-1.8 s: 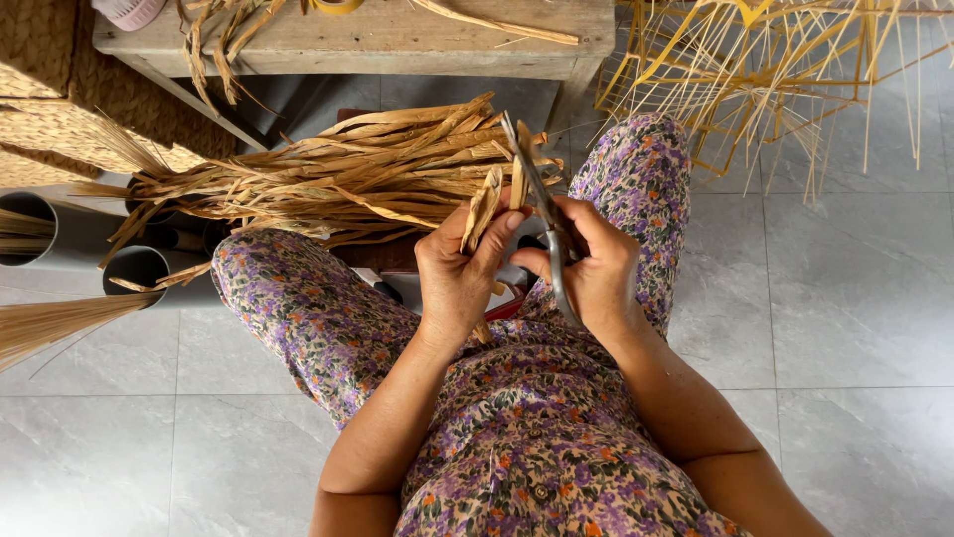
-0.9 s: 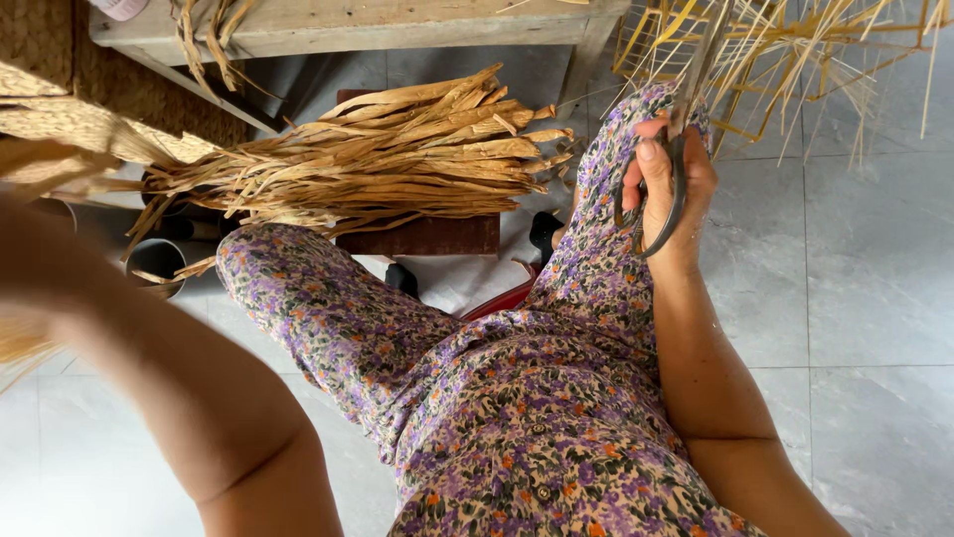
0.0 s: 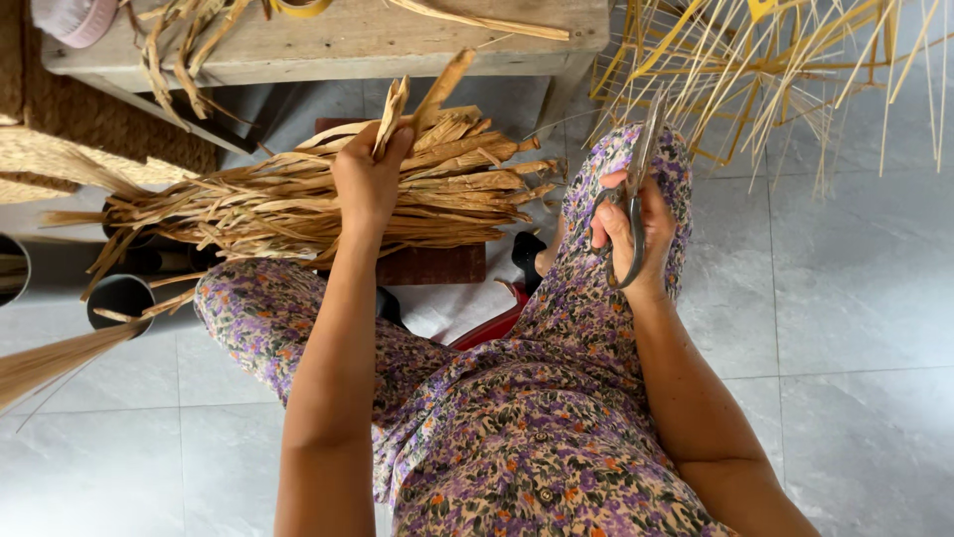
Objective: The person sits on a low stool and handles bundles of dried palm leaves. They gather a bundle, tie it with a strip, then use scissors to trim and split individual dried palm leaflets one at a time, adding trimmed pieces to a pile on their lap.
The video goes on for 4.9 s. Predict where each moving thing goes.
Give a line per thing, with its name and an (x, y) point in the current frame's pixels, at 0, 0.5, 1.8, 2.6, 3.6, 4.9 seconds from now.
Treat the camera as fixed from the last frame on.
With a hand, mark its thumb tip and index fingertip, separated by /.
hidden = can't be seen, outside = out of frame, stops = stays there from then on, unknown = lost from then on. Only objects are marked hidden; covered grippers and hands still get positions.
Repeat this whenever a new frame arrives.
large metal scissors: (632, 191) (644, 187) (515, 274) (580, 225) (649, 189) (628, 216)
small bunch of dried palm leaves: (388, 137) (459, 292) (434, 266) (437, 257) (445, 179) (506, 290)
left hand: (407, 134)/(402, 132) (486, 292)/(488, 284) (481, 258)/(477, 240) (464, 251)/(467, 240) (459, 186)/(452, 175) (533, 299)/(512, 262)
right hand: (602, 206)/(609, 181) (572, 238)/(598, 174) (481, 318)/(510, 244) (545, 245)/(559, 218) (621, 197)/(622, 179) (565, 282)/(569, 202)

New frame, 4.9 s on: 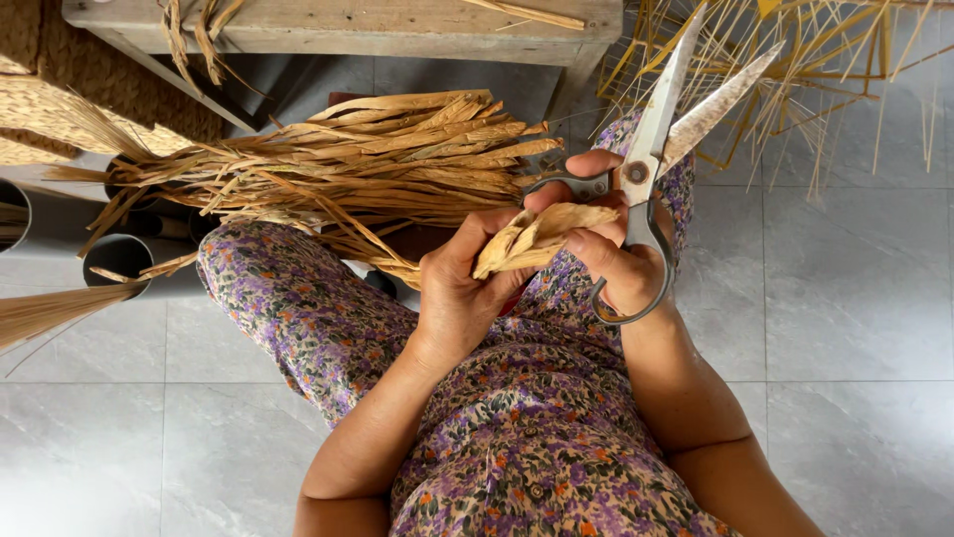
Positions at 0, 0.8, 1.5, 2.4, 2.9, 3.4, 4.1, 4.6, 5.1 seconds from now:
large metal scissors: (638, 176) (553, 226) (527, 243) (599, 192) (646, 162) (633, 173) (623, 164) stops
small bunch of dried palm leaves: (514, 246) (450, 221) (447, 220) (407, 217) (435, 162) (451, 132) (258, 100) (232, 114) (374, 164)
left hand: (540, 257)/(522, 220) (489, 222)/(493, 209) (494, 218)/(489, 206) (444, 206)/(441, 194) unknown
right hand: (573, 240)/(581, 162) (511, 269)/(547, 182) (489, 284)/(527, 206) (559, 217)/(574, 188) (622, 165)/(620, 154) (602, 181)/(609, 164) (592, 180)/(600, 163) stops

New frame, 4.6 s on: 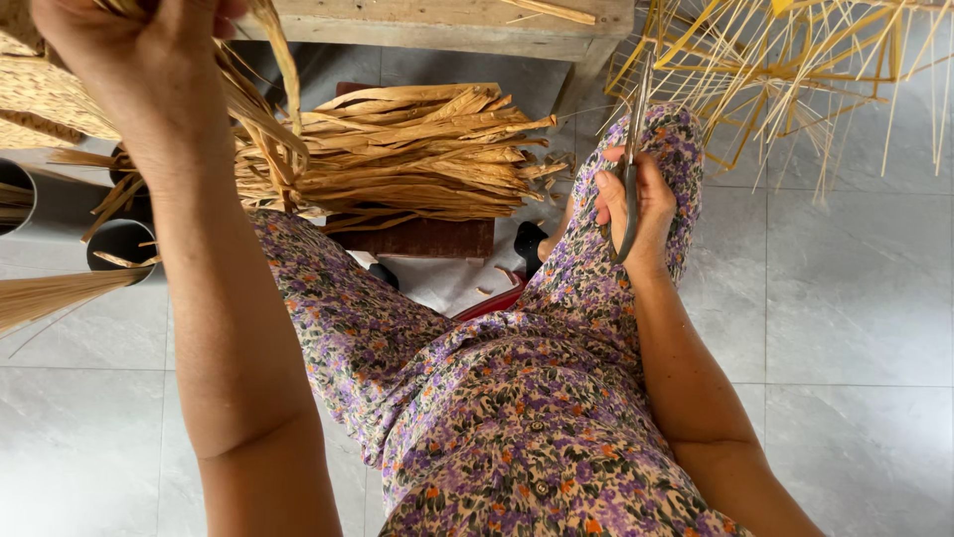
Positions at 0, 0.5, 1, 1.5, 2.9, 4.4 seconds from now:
large metal scissors: (629, 158) (629, 157) (707, 155) (658, 171) (554, 223) (691, 158)
small bunch of dried palm leaves: (246, 97) (387, 151) (515, 200) (520, 220) (469, 204) hidden
right hand: (600, 174)/(608, 158) (597, 172)/(609, 151) (607, 202)/(657, 137) (575, 215)/(615, 149) (517, 256)/(545, 204) (645, 165)/(666, 140)

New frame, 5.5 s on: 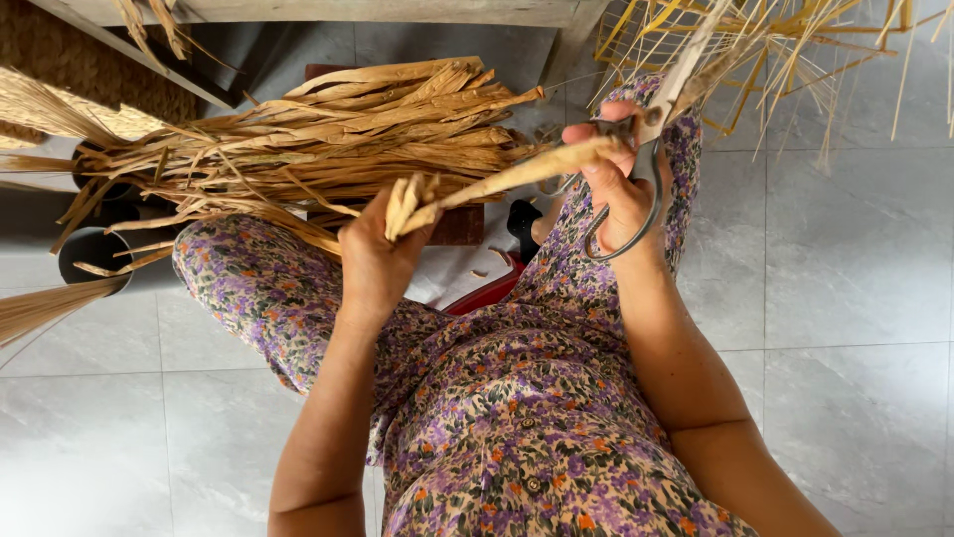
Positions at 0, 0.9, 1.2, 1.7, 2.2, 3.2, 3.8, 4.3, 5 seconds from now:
large metal scissors: (650, 125) (618, 142) (551, 214) (538, 234) (541, 216) (628, 155) (617, 141) (632, 137) (531, 221)
small bunch of dried palm leaves: (410, 213) (475, 217) (417, 209) (403, 210) (395, 196) (435, 98) (399, 138) (436, 211) (428, 206)
left hand: (431, 212)/(416, 190) (520, 236)/(515, 210) (474, 215)/(472, 214) (453, 218)/(448, 209) (449, 215)/(442, 194) (430, 105)/(425, 93) (446, 148)/(422, 123) (489, 230)/(494, 208) (479, 198)/(483, 188)
right hand: (594, 160)/(616, 113) (547, 195)/(567, 138) (518, 256)/(531, 179) (514, 288)/(521, 204) (521, 259)/(526, 208) (598, 168)/(602, 142) (570, 165)/(590, 125) (560, 195)/(578, 129) (489, 263)/(523, 180)

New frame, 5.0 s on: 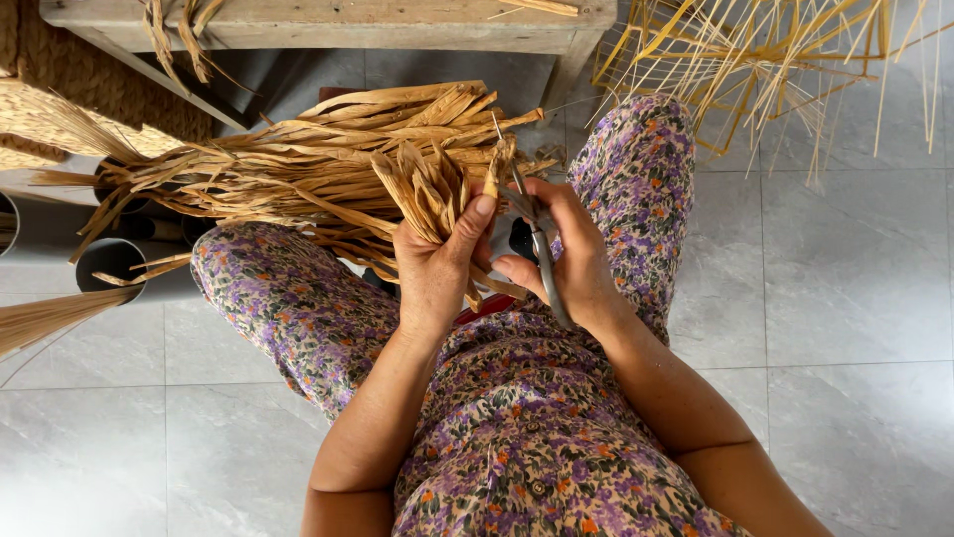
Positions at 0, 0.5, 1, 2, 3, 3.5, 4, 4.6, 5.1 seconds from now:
large metal scissors: (534, 227) (529, 226) (535, 223) (679, 135) (714, 168) (702, 129) (566, 227) (585, 200) (574, 209)
small bunch of dried palm leaves: (437, 212) (442, 210) (450, 204) (561, 184) (459, 184) (293, 230) (348, 228) (402, 252) (409, 258)
left hand: (485, 204)/(488, 196) (493, 208)/(494, 196) (496, 205)/(497, 198) (534, 246)/(509, 199) (256, 136)/(277, 111) (261, 150)/(303, 132) (377, 202)/(397, 186) (435, 258)/(436, 239) (442, 268)/(436, 253)
right hand: (494, 267)/(526, 188) (485, 265)/(516, 197) (500, 255)/(525, 209) (592, 173)/(631, 107) (641, 193)/(674, 131) (651, 151)/(671, 106) (537, 270)/(541, 195) (557, 250)/(562, 186) (556, 246)/(560, 204)

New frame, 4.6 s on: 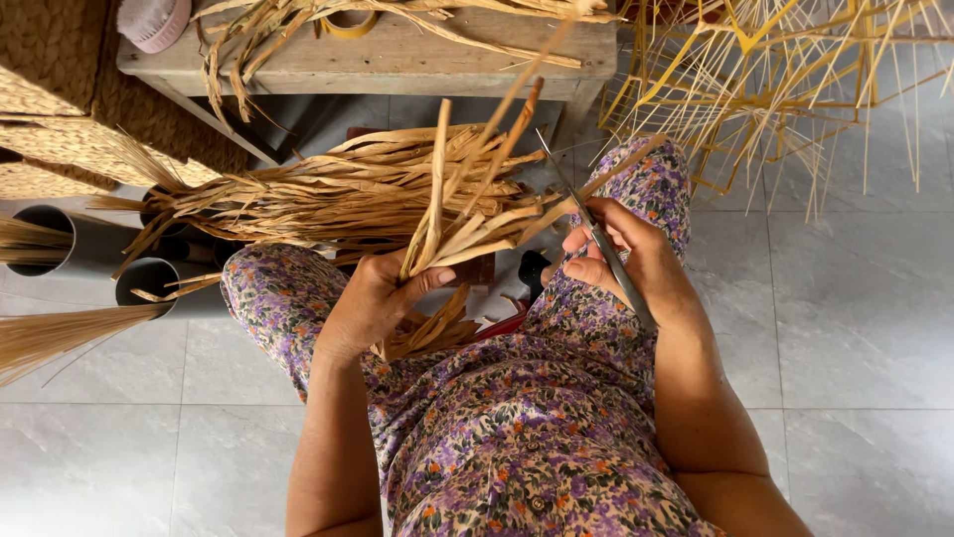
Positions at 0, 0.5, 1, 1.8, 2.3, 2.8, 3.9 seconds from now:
large metal scissors: (590, 224) (581, 234) (614, 197) (720, 168) (636, 184) (672, 165) (559, 200)
small bunch of dried palm leaves: (417, 268) (424, 275) (419, 280) (366, 269) (376, 263) (373, 252) (502, 209)
left hand: (448, 274)/(450, 258) (454, 284)/(450, 272) (452, 292)/(451, 272) (394, 263)/(393, 277) (409, 259)/(406, 273) (403, 235)/(417, 235) (515, 192)/(528, 179)
right hand: (564, 270)/(569, 211) (564, 268)/(567, 229) (594, 242)/(595, 203) (701, 182)/(685, 156) (620, 216)/(606, 182) (646, 191)/(638, 167) (516, 259)/(532, 194)

